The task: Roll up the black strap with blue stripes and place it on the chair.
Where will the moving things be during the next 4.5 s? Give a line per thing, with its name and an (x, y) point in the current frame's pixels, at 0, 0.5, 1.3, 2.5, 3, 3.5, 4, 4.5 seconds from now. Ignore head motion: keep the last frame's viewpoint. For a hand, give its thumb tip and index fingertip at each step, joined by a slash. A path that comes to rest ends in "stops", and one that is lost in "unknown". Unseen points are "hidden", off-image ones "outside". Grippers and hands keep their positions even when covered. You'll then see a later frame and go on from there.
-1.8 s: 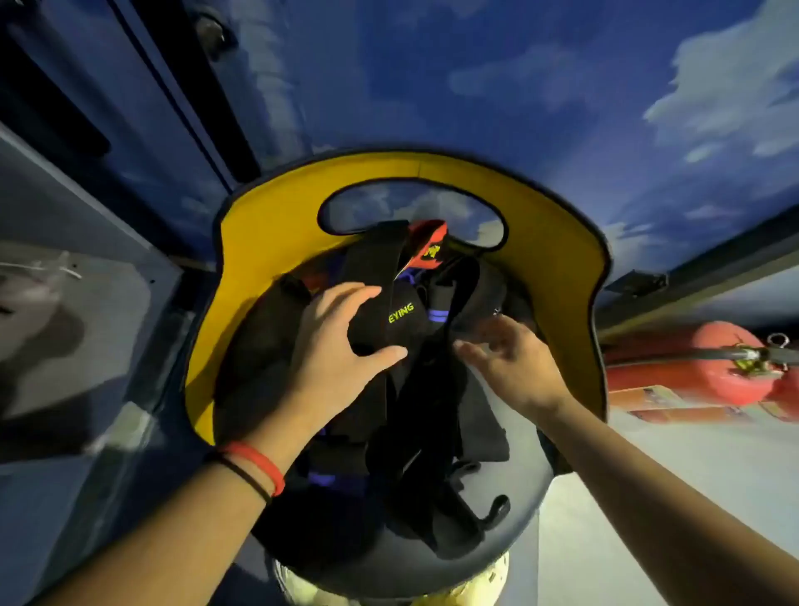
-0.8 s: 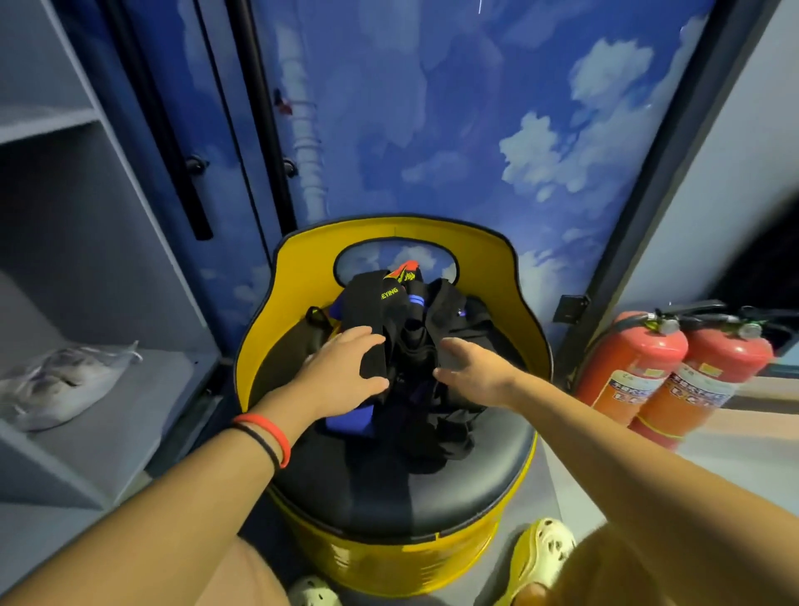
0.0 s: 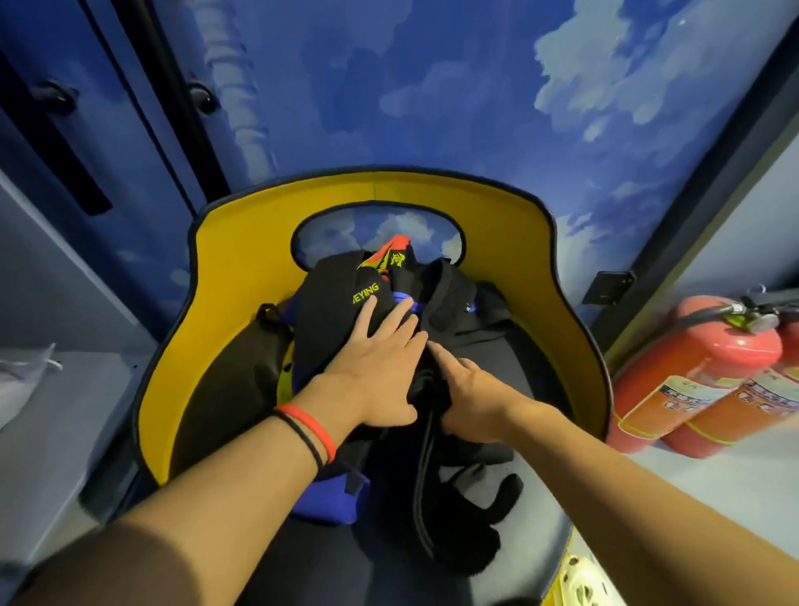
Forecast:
black strap with blue stripes: (412, 319) (375, 318) (345, 322) (350, 336) (406, 409) (410, 423) (336, 401) (339, 407)
black strap with yellow text: (456, 350) (459, 352) (431, 342) (451, 324) (488, 360) (460, 363) (478, 325) (419, 325)
black and blue padded XUEYING strap: (335, 331) (269, 315) (227, 320) (225, 315) (227, 313) (236, 323) stops
left hand: (412, 402)/(421, 324) (335, 376)/(335, 343) (382, 454)/(396, 414) (295, 363)/(311, 302) (295, 369)/(303, 332) (397, 428)/(403, 412) (285, 409)/(273, 410) (320, 406)/(310, 401)
right hand: (444, 422)/(429, 337) (513, 392)/(478, 342) (428, 416)/(412, 373) (417, 357)/(425, 346) (498, 405)/(487, 395) (437, 399)/(431, 384) (489, 340)/(509, 314) (432, 368)/(421, 331)

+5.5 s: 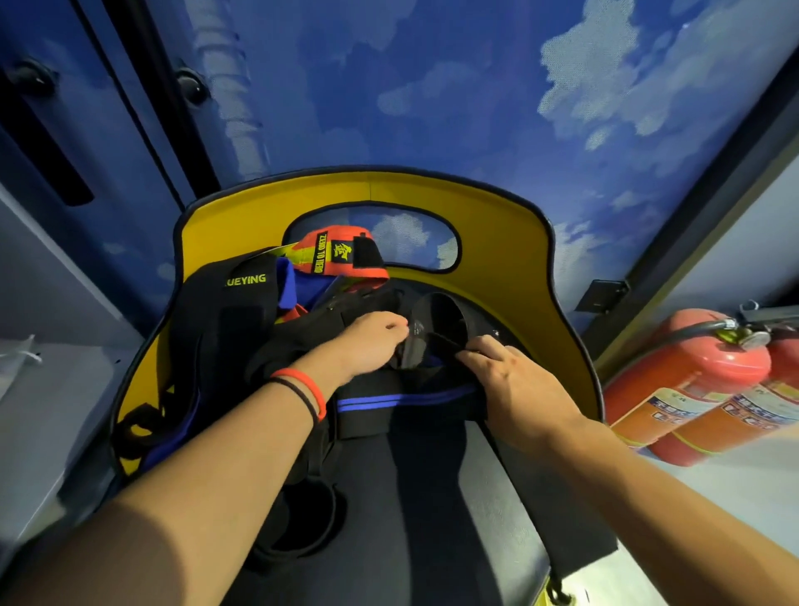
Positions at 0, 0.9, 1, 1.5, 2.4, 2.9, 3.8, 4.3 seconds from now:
black strap with blue stripes: (399, 400) (431, 422) (431, 432) (431, 474) (394, 369) (381, 338) (436, 346) (428, 344)
black strap with yellow text: (437, 327) (412, 312) (408, 315) (405, 335) (455, 346) (485, 460) stops
left hand: (405, 328)/(409, 321) (381, 286)/(385, 264) (386, 307)/(386, 282) (408, 420)/(414, 381) (361, 328)/(371, 309) (365, 319)/(375, 288) (372, 297)/(388, 280) (405, 307)/(422, 302)
right hand: (472, 399)/(452, 351) (521, 385)/(505, 331) (512, 394)/(496, 334) (481, 403)/(504, 392) (438, 349)/(450, 274) (412, 329)/(414, 286) (471, 299)/(443, 300) (444, 299)/(457, 291)

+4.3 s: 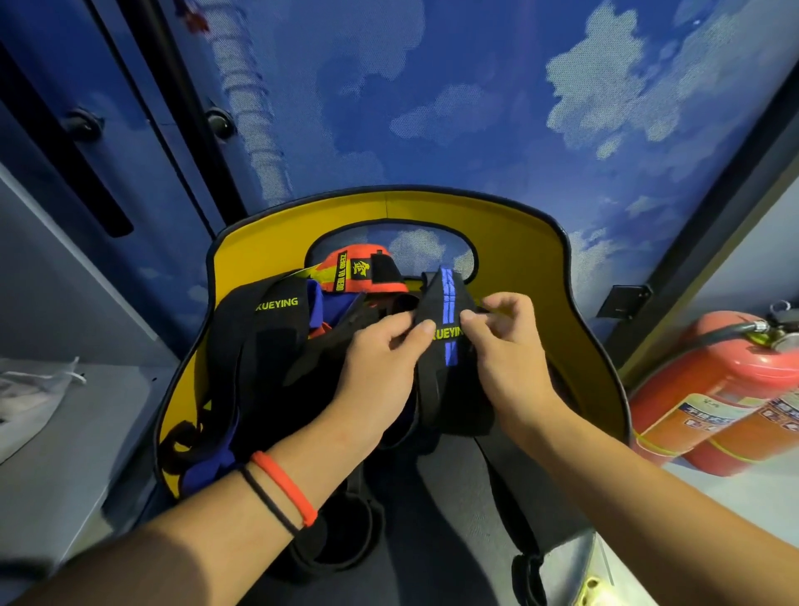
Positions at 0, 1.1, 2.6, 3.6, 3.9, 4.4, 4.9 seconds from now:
black strap with blue stripes: (449, 356) (406, 346) (473, 404) (426, 430) (424, 409) (429, 437) (426, 471)
left hand: (426, 321)/(442, 315) (406, 286)/(433, 272) (391, 321)/(404, 339) (399, 336)/(406, 285) (397, 361)/(424, 316) (392, 496)/(401, 483) outside
right hand: (463, 312)/(476, 303) (454, 294)/(443, 306) (464, 322)/(451, 295) (440, 460)/(423, 445) (456, 486)/(455, 469) (457, 538)/(430, 529) outside

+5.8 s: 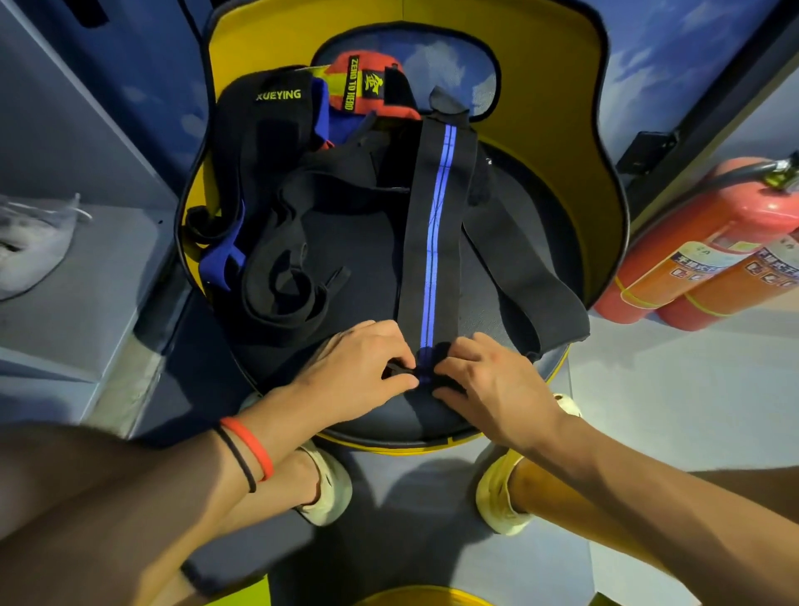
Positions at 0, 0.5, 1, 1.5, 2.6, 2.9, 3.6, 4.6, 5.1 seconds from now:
black strap with blue stripes: (433, 262) (430, 259) (430, 261) (429, 259) (430, 264) (434, 263) (436, 272) (431, 290) (430, 283)
left hand: (418, 379)/(415, 363) (410, 357)/(405, 359) (412, 348)/(410, 351) (401, 351)/(400, 343) (406, 342)/(401, 346) (403, 346)/(402, 334) (415, 351)/(412, 343) (413, 335)/(409, 316) (425, 352)/(412, 335)
right hand: (436, 388)/(438, 376) (441, 360)/(435, 358) (445, 379)/(448, 361) (445, 357)/(453, 356) (443, 361)/(444, 346) (446, 350)/(445, 348) (446, 364)/(444, 339) (442, 377)/(443, 339) (446, 347)/(443, 323)

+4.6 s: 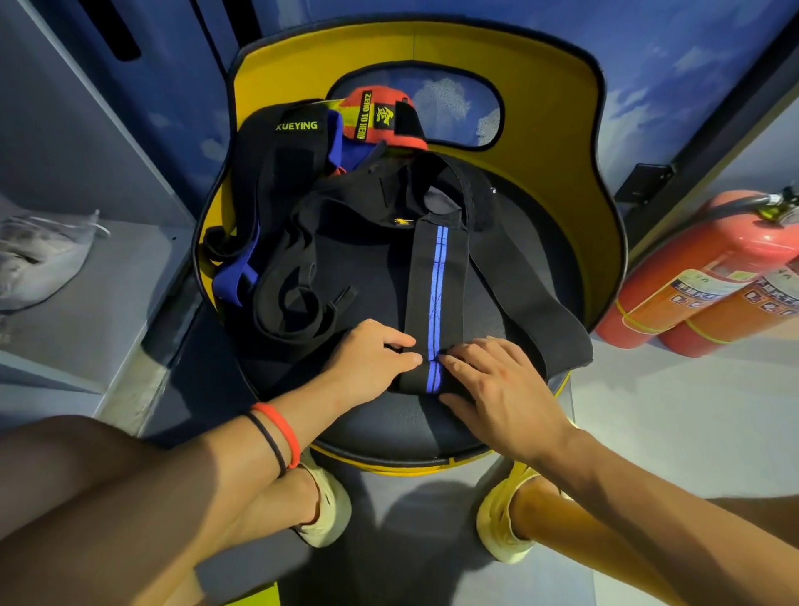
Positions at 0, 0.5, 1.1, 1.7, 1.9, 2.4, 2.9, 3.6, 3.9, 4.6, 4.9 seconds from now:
black strap with blue stripes: (436, 310) (434, 304) (435, 315) (428, 335) (424, 337) (426, 341) (439, 340) (437, 367) stops
left hand: (417, 354)/(413, 335) (429, 370)/(416, 353) (413, 347)/(411, 356) (418, 388)/(417, 344) (422, 379)/(414, 343) (418, 340)/(404, 354) (421, 374)/(425, 330) (430, 363)/(420, 350) (434, 372)/(424, 345) (421, 350)/(415, 329) (411, 339)/(405, 327)
right hand: (445, 396)/(446, 358) (449, 366)/(446, 343) (445, 377)/(453, 345) (453, 382)/(447, 345) (455, 372)/(454, 346) (441, 383)/(446, 347) (448, 373)/(445, 342) (436, 410)/(441, 352) (437, 396)/(436, 341) (435, 366)/(456, 336) (439, 383)/(450, 336)

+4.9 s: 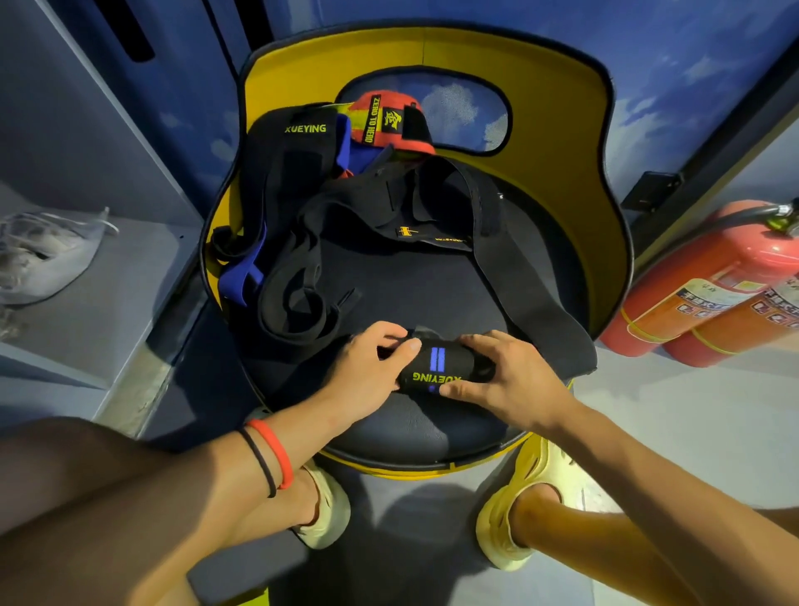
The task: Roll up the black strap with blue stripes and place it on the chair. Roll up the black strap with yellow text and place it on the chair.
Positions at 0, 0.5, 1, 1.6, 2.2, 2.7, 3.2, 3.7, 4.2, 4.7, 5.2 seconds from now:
black strap with blue stripes: (438, 365) (432, 364) (441, 351) (471, 264) (590, 277) (598, 281) (591, 285) stops
black strap with yellow text: (418, 221) (418, 221) (418, 221) (418, 221) (418, 221) (418, 221) (418, 221) (418, 221) (418, 221) (445, 222) (414, 231)
left hand: (414, 342)/(409, 331) (433, 365)/(426, 349) (447, 380)/(431, 332) (480, 297)/(468, 239) (583, 301)/(588, 255) (588, 310)/(588, 261) (567, 300)/(568, 234) (375, 278)/(380, 261) (385, 290)/(398, 259) (408, 274)/(417, 257) (422, 262)/(387, 224)
right hand: (441, 387)/(453, 341) (438, 394)/(444, 334) (448, 384)/(461, 344) (488, 361)/(522, 304) (456, 371)/(489, 315) (470, 359)/(478, 317) (455, 365)/(483, 316) (435, 344)/(456, 295) (447, 304)/(478, 269) (488, 313)/(492, 282) (418, 365)/(385, 353)

